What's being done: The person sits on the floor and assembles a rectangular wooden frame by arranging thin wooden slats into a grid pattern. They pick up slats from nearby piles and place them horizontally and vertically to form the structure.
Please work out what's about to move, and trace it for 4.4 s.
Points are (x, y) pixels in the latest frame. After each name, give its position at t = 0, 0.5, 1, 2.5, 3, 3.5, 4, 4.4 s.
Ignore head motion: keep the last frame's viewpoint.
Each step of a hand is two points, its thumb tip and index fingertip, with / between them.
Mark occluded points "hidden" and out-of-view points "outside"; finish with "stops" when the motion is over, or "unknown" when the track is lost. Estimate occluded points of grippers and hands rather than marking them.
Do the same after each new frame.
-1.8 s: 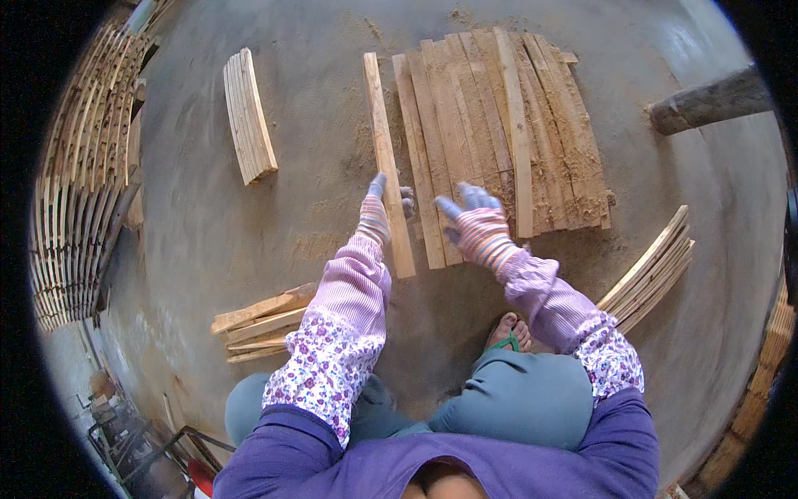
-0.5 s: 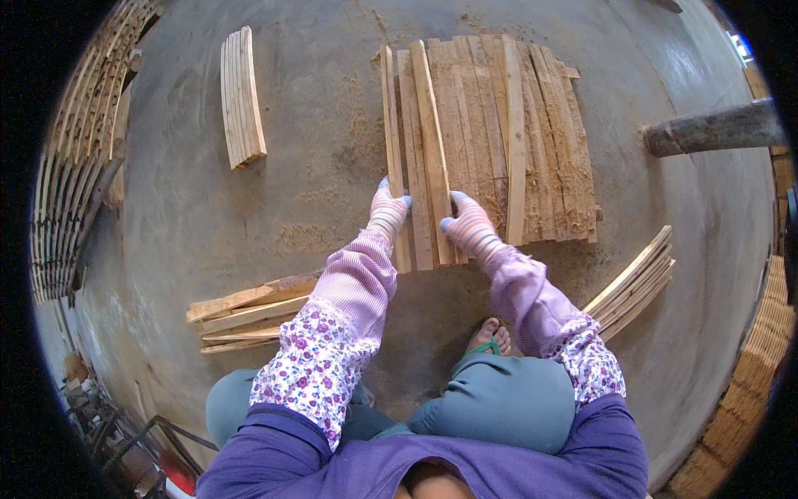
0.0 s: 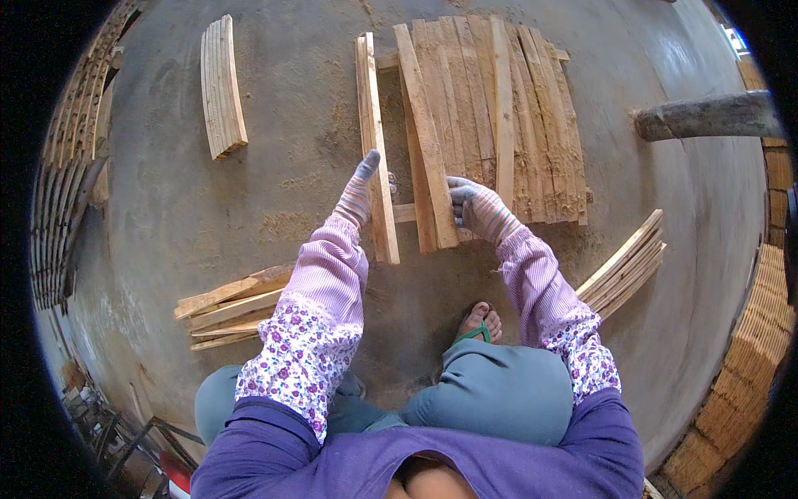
pale wooden slat: (372, 152) (358, 150) (373, 143) (388, 139) stops
pale wooden slat: (380, 150) (367, 148) (383, 141) (397, 140) stops
wooden slat: (426, 137) (563, 178) (602, 245) (616, 260) stops
wooden slat with a dark end: (418, 162) (418, 162) (418, 162) (304, 139) (253, 302) stops
wooden slat: hidden (430, 126) (430, 126) (430, 126) (435, 122) (227, 193) hidden hidden
wooden slat: hidden hidden hidden hidden (429, 139) (429, 139) (424, 135) (377, 142)
left hand: (371, 158)/(378, 168) (376, 161)/(373, 165) (406, 175)/(381, 161) (293, 116)/(290, 120) (242, 316)/(237, 294) (225, 169)/(225, 169) (245, 273)/(239, 242) (344, 211)/(372, 171)
right hand: (443, 189)/(431, 183) (533, 224)/(543, 220) (574, 272)/(593, 277) (419, 209)/(432, 174) (447, 191)/(455, 164) (430, 205)/(425, 184) (434, 210)/(437, 176) (411, 241)/(401, 197)

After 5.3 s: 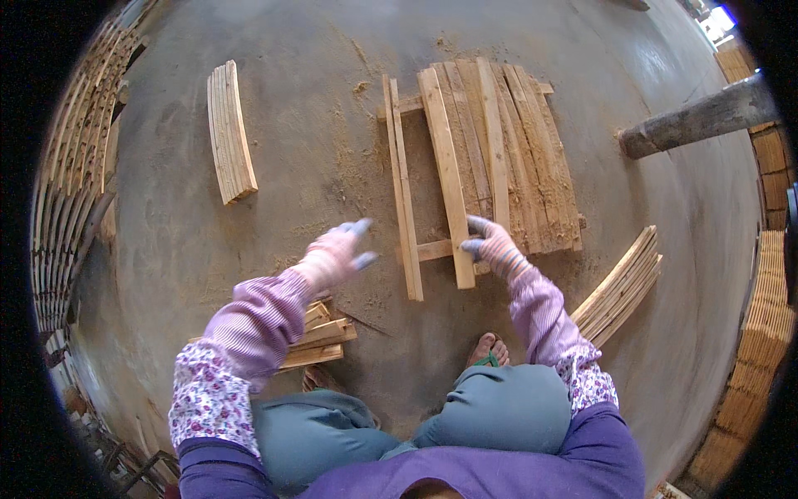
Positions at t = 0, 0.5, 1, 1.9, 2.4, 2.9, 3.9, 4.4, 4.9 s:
wooden slat: (446, 177) (323, 198) (260, 177) (278, 298) stops
wooden slat: (463, 160) (463, 160) (451, 166) (459, 170) (605, 262) (623, 274) stops
pale wooden slat with a knot: (494, 152) (494, 152) (494, 152) (494, 152) (494, 152) (512, 162) (431, 176) (433, 186) (428, 186)
wooden slat: hidden hidden hidden hidden (456, 157) (456, 157) (478, 155) (448, 184) (435, 185)
left hand: (374, 258)/(366, 222) (345, 218)/(317, 193) (278, 208)/(275, 175) (282, 280)/(288, 252) (508, 242)/(490, 202) (500, 240)/(489, 204) (436, 217)/(401, 190) (440, 217)/(403, 194) (443, 228)/(399, 191)
right hand: (462, 246)/(459, 220) (441, 254)/(445, 222) (459, 234)/(470, 213) (472, 236)/(469, 209) (589, 276)/(600, 282) (586, 254)/(602, 246) (477, 204)/(484, 189) (445, 226)/(439, 210) (471, 212)/(477, 188)

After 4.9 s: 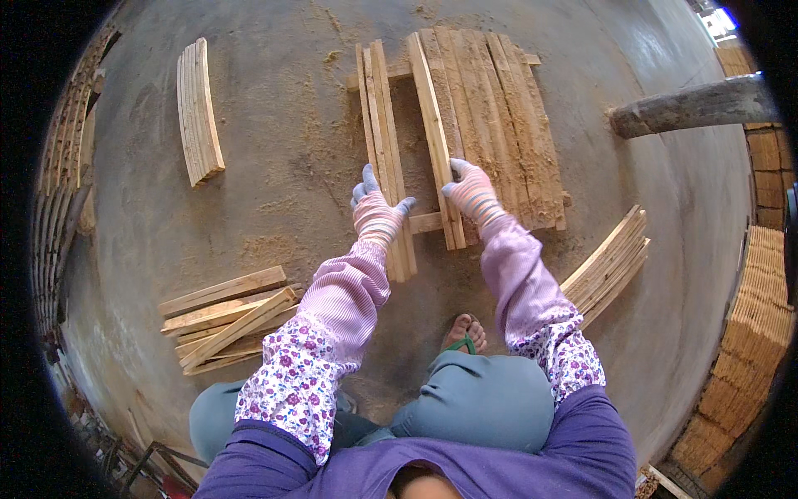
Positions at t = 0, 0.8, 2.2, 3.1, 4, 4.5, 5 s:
wooden slat: (434, 137) (398, 159) stops
wooden slat: (450, 131) (442, 151) (318, 194) (243, 315) hidden hidden hidden
wooden slat: hidden hidden (457, 138) (422, 155) (404, 154) stops
wooden slat: hidden hidden hidden (457, 138) (448, 141) (481, 150) (598, 247)
right hand: (437, 188)/(444, 162) (449, 186)/(468, 158) (364, 299)/(355, 252) (423, 228)/(428, 205) (459, 183)/(466, 153) (482, 174)/(475, 171) (570, 262)/(581, 266)

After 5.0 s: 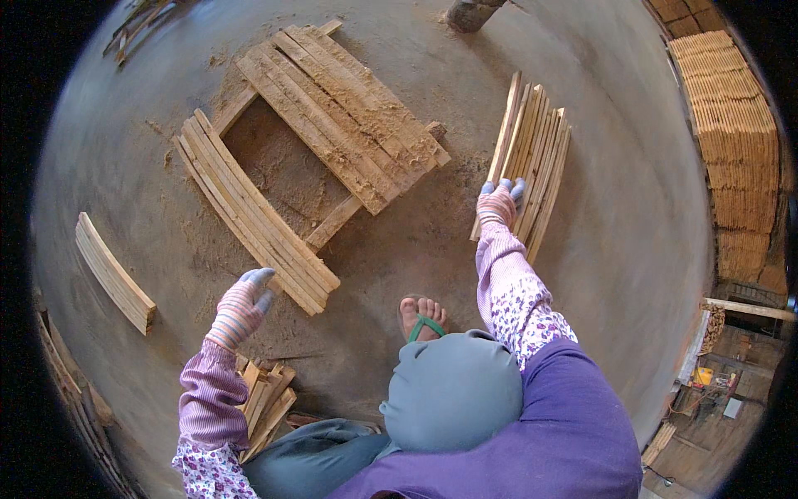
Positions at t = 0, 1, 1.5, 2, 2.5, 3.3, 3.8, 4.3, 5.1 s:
wooden slat with bark edge: (307, 135) (288, 135) (284, 161) (287, 176) hidden hidden hidden hidden hidden
wooden slat: (319, 126) (290, 127) (286, 144) (283, 151) (283, 151) (276, 151) (244, 205) stops
wooden slat: hidden hidden (305, 125) (305, 125) (305, 125) (305, 125) (311, 123) (286, 160) (267, 191)
left hand: (268, 298)/(268, 272) (345, 155)/(328, 159) (297, 180)/(302, 172) (283, 224)/(244, 202) (303, 240)/(260, 211) (296, 224)/(260, 209) unknown
right hand: (485, 182)/(499, 179) (355, 189)/(353, 161) (341, 184)/(333, 175) (345, 284)/(335, 268) (277, 150)/(282, 103) (303, 187)/(303, 155) (337, 150)/(344, 126) (311, 181)/(309, 173) (338, 161)/(336, 137)

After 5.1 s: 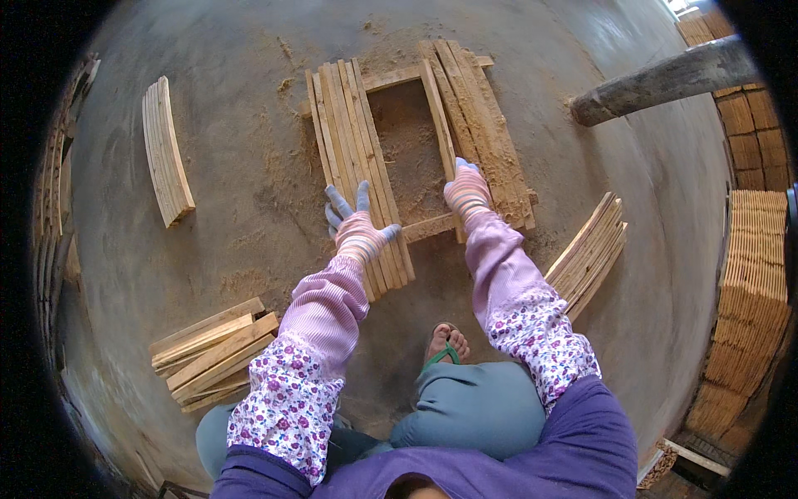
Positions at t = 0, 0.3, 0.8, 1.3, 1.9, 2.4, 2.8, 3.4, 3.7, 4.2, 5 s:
wooden slat: (441, 143) (430, 168) (306, 184) (205, 244) hidden hidden hidden hidden hidden hidden hidden
wooden slat: (458, 133) (458, 133) (466, 137) (468, 149) (423, 155) (184, 225) (201, 313) hidden hidden hidden hidden
wooden slat: hidden (479, 140) (479, 140) (479, 140) (479, 140) (479, 140) (484, 147) (581, 248) (585, 236) stops
wooden slat with dark bark tip: hidden hidden hidden hidden hidden hidden hidden (477, 139) (471, 136) (447, 143) (330, 182)
left hand: (404, 229)/(367, 183) (403, 221)/(365, 179) (312, 150)/(302, 141) (189, 284)/(188, 251) (226, 301)/(219, 277) (184, 224)/(190, 223) (191, 346)/(184, 331) (220, 289)/(223, 264) (289, 257)/(301, 230) (348, 212)/(331, 185) (345, 183)/(321, 156)
right hand: (457, 181)/(463, 159) (441, 205)/(438, 180) (473, 187)/(487, 161) (474, 178)/(468, 170) (434, 202)/(425, 194) (456, 198)/(461, 177) (473, 200)/(472, 183) (551, 267)/(564, 256) (498, 196)/(523, 174) (477, 190)/(467, 184) (482, 189)/(499, 165)

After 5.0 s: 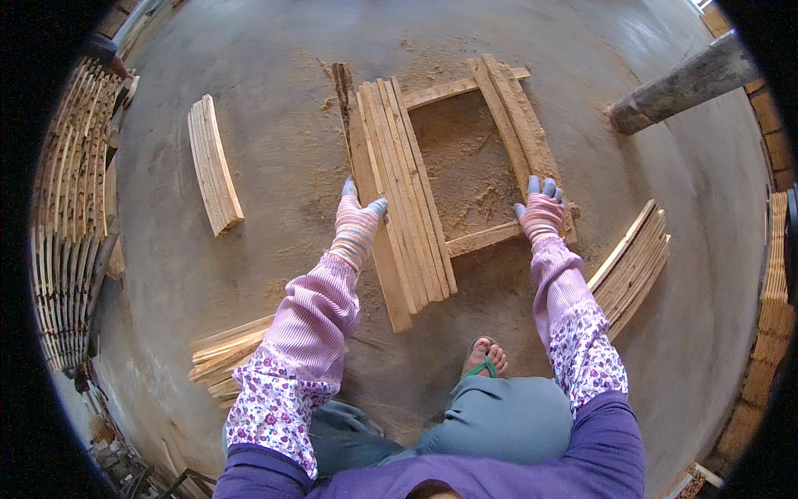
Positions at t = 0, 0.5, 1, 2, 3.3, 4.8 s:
wooden slat with dark bark tip: (370, 200) (236, 268) (246, 336) hidden hidden hidden
wooden slat: (511, 150) (486, 159) (432, 183) stops
wooden slat: (525, 147) (525, 147) (525, 147) (246, 318) (246, 313) hidden
wooden slat: hidden hidden (533, 156) (529, 140) (230, 262) (244, 321)
wooden slat: hidden hidden hidden (537, 137) (520, 138) (514, 154)
left hand: (383, 201)/(359, 175) (223, 308)/(219, 283) (222, 365)/(224, 341) (245, 321)/(246, 297) (233, 296)/(227, 282) (244, 346)/(242, 320)
right hand: (518, 204)/(534, 178) (505, 198)/(491, 191) (445, 239)/(441, 219) (530, 194)/(552, 169) (537, 196)/(546, 186) (533, 203)/(523, 194)

